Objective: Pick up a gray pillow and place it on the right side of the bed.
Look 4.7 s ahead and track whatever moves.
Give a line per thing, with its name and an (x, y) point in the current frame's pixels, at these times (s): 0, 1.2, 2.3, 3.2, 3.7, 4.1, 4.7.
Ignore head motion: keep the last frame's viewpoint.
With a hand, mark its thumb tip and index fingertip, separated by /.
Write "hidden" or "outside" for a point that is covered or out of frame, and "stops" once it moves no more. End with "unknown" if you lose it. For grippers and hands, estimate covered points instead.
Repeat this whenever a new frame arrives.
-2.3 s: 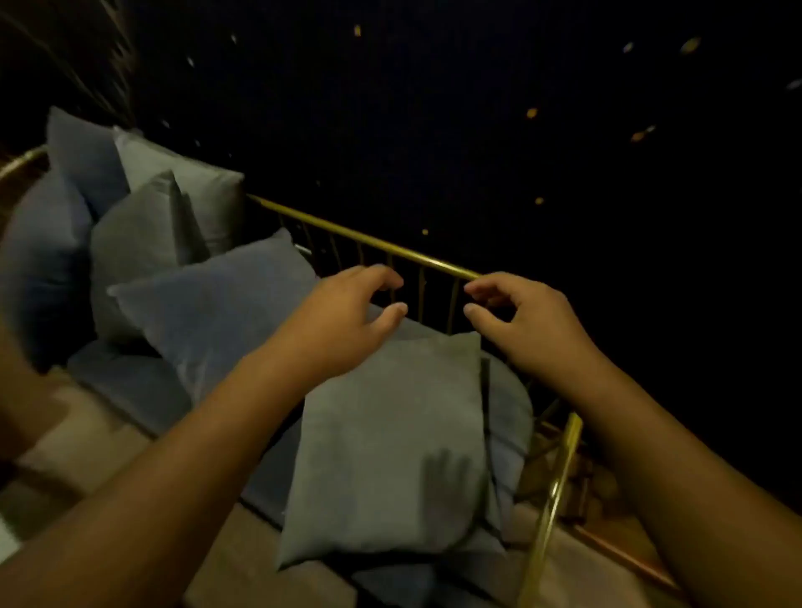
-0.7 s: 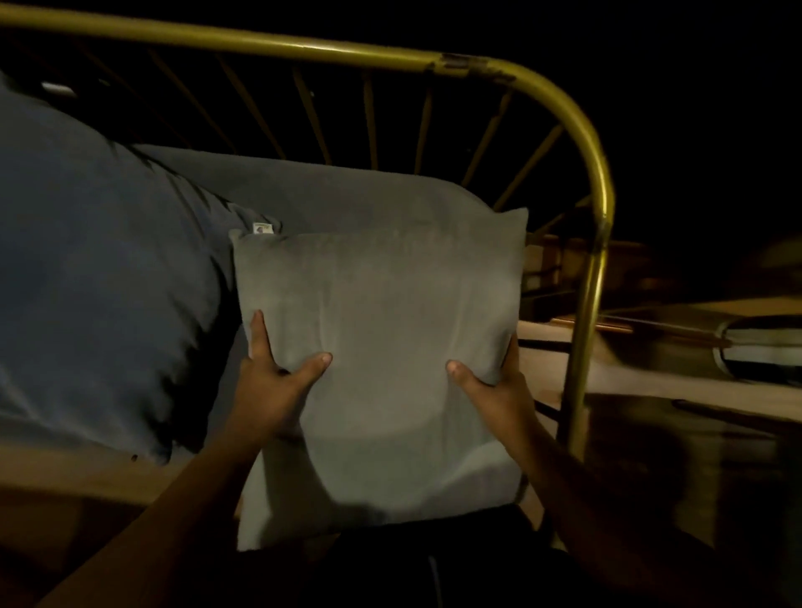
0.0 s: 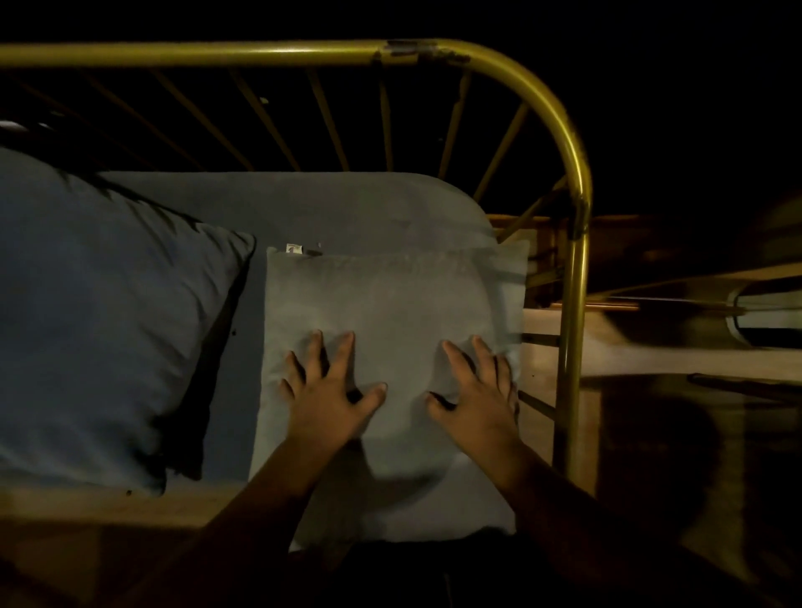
gray-green square pillow: (391, 389) (406, 380) stops
blue-gray square pillow: (100, 320) (100, 320) outside outside (359, 102) (360, 108) (356, 72)
left hand: (385, 384)/(345, 328) outside outside (161, 91)/(118, 40) (265, 169)/(172, 93) (248, 220)/(219, 177) outside
right hand: (424, 394)/(449, 338) outside/(14, 259) outside (413, 157)/(484, 105) (419, 152)/(512, 139) (365, 233)/(441, 217) outside

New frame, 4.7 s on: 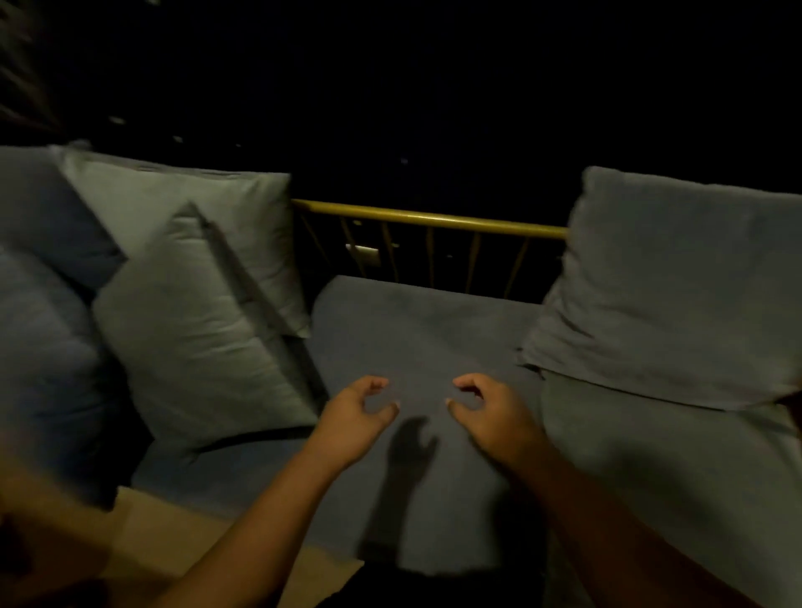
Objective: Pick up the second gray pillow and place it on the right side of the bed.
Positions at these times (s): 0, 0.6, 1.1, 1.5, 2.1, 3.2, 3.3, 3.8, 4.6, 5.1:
gray-green square pillow: (194, 345) (194, 345) (200, 327) (218, 322) (351, 245) (630, 438) (628, 441) (650, 502) stops
light gray-green square pillow: (232, 219) (232, 219) (232, 219) (232, 219) (232, 219) (232, 219) (232, 219) (232, 219) (232, 246) (224, 245)
left hand: (396, 403)/(387, 384) (169, 338)/(153, 320) (163, 335)/(151, 317) (153, 331)/(137, 312) (190, 303)/(251, 300) (616, 470)/(559, 383) (612, 468)/(574, 379) (383, 357)/(388, 338) (115, 200)/(95, 200) (117, 203)/(93, 205)
right hand: (447, 402)/(453, 385) (213, 331)/(234, 299) (200, 309)/(218, 302) (208, 288)/(216, 298) (393, 145)/(389, 203) (711, 526)/outside (715, 523)/outside (425, 371)/(439, 354) (210, 231)/(275, 218) (227, 225)/(281, 218)

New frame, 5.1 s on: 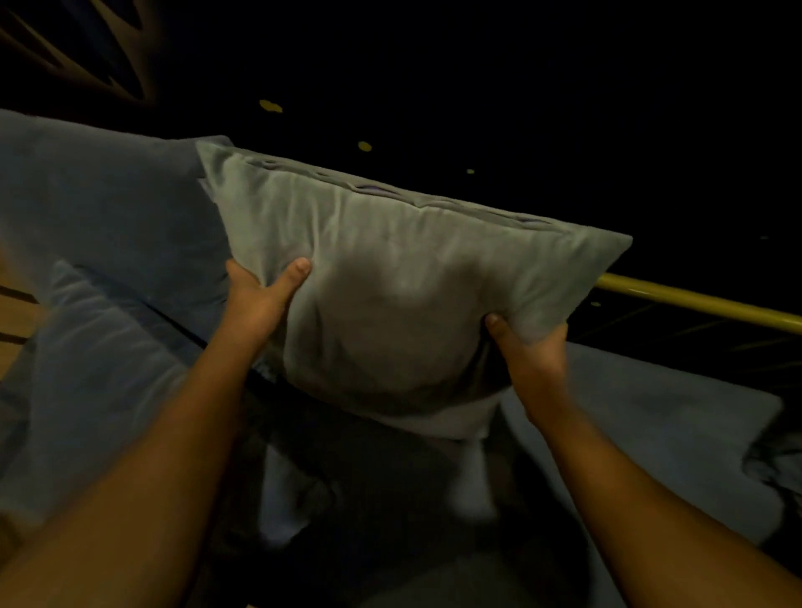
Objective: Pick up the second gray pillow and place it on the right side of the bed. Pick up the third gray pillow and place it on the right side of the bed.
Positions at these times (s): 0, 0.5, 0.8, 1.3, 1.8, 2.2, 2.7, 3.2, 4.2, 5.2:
gray-green square pillow: outside outside outside outside outside outside outside outside (640, 297) (544, 310)
light gray-green square pillow: (401, 301) (590, 507) (581, 533) (541, 555) (546, 569) (533, 560) stops
left hand: (302, 259)/(242, 246) (481, 405)/(419, 378) (514, 444)/(443, 394) (504, 465)/(429, 427) (558, 503)/(519, 436) outside/(792, 479) outside outside (687, 433)/(630, 352) (547, 367)/(483, 301)
right hand: (488, 315)/(541, 296) (679, 454)/(733, 452) (652, 485)/(691, 485) (632, 503)/(668, 509) (622, 515)/(640, 494) outside outside outside outside (684, 409)/(748, 388)

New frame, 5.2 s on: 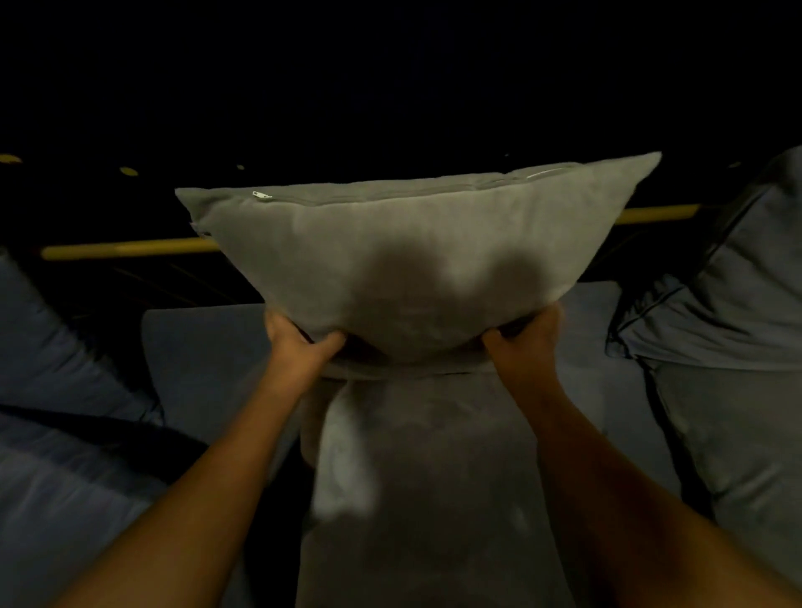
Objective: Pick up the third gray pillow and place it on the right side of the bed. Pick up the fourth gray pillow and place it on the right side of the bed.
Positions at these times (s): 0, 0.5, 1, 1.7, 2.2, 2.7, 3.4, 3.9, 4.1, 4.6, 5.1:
gray-green square pillow: (414, 270) (417, 274) (422, 286) stops
blue-gray square pillow: (69, 501) (69, 501) (69, 501) (69, 501) (72, 494) (59, 499) (161, 370) (381, 407) (406, 414) (450, 404) (450, 404)
left hand: (351, 328)/(289, 287) (373, 284)/(328, 212) (328, 451)/(315, 393) outside outside outside outside (140, 499)/(151, 453) (256, 494)/(228, 455) (168, 427)/(175, 397) outside
right hand: (480, 324)/(533, 288) (480, 286)/(522, 217) (399, 461)/(418, 400) outside outside outside outside (494, 545)/(625, 474) (465, 474)/(563, 445) (182, 512)/(240, 445) outside/(2, 369)

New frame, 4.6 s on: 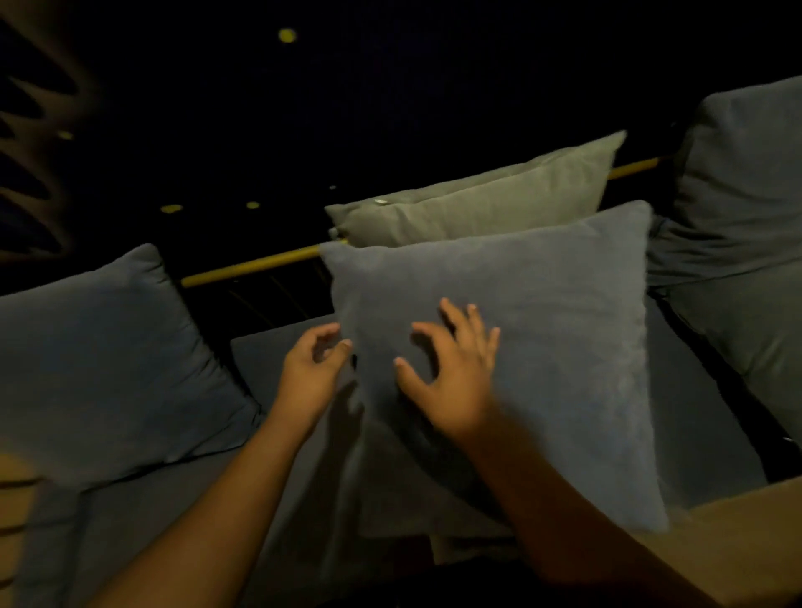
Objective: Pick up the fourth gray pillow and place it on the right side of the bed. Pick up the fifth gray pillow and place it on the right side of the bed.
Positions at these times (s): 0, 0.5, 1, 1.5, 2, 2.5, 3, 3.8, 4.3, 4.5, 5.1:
blue-gray square pillow: (508, 370) (508, 370) (508, 370) (508, 370) (508, 370) (508, 370) (508, 370) (508, 370) (459, 359) (452, 360) (338, 334)
blue-gray square pillow: (113, 370) (113, 370) (222, 351) (191, 390) (180, 498) (165, 497) (102, 533) (147, 443) stops
left hand: (346, 342)/(340, 329) (56, 422)/(57, 420) outside outside outside (3, 534)/outside (79, 510)/(69, 490) (376, 370)/(343, 314) (410, 332)/(342, 309) (387, 331)/(352, 334) (161, 351)/(157, 336)
right hand: (396, 358)/(409, 328) (164, 394)/(182, 360) (110, 365)/(171, 330) (69, 408)/(142, 375) (84, 519)/(146, 484) (90, 498)/(149, 490) (111, 487)/(144, 460) (385, 334)/(398, 307) (575, 334)/(619, 323) (582, 352)/(612, 341) (395, 362)/(459, 329)

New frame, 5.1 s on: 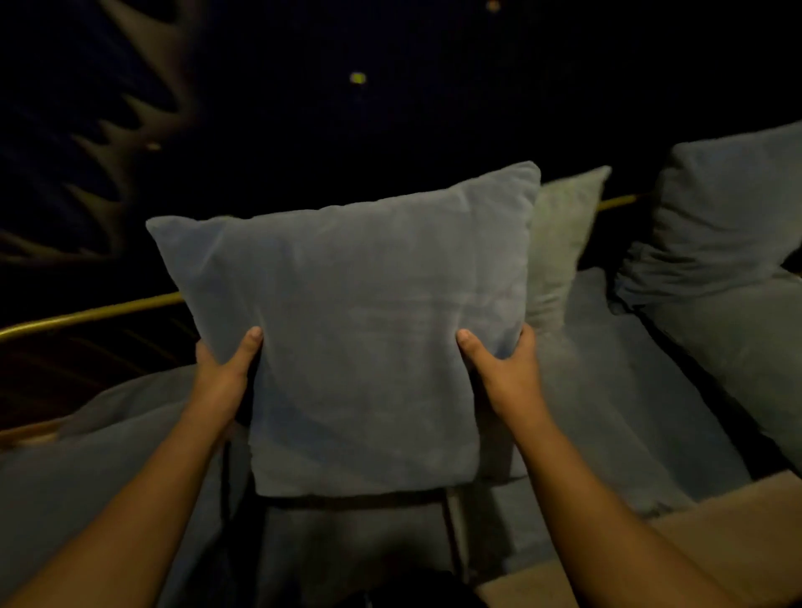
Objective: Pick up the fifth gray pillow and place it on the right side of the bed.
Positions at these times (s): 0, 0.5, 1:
blue-gray square pillow: (363, 338) outside outside
left hand: (257, 320)/(231, 318) outside outside
right hand: (458, 332)/(502, 312) (109, 339)/(172, 279) (55, 359)/(112, 308)

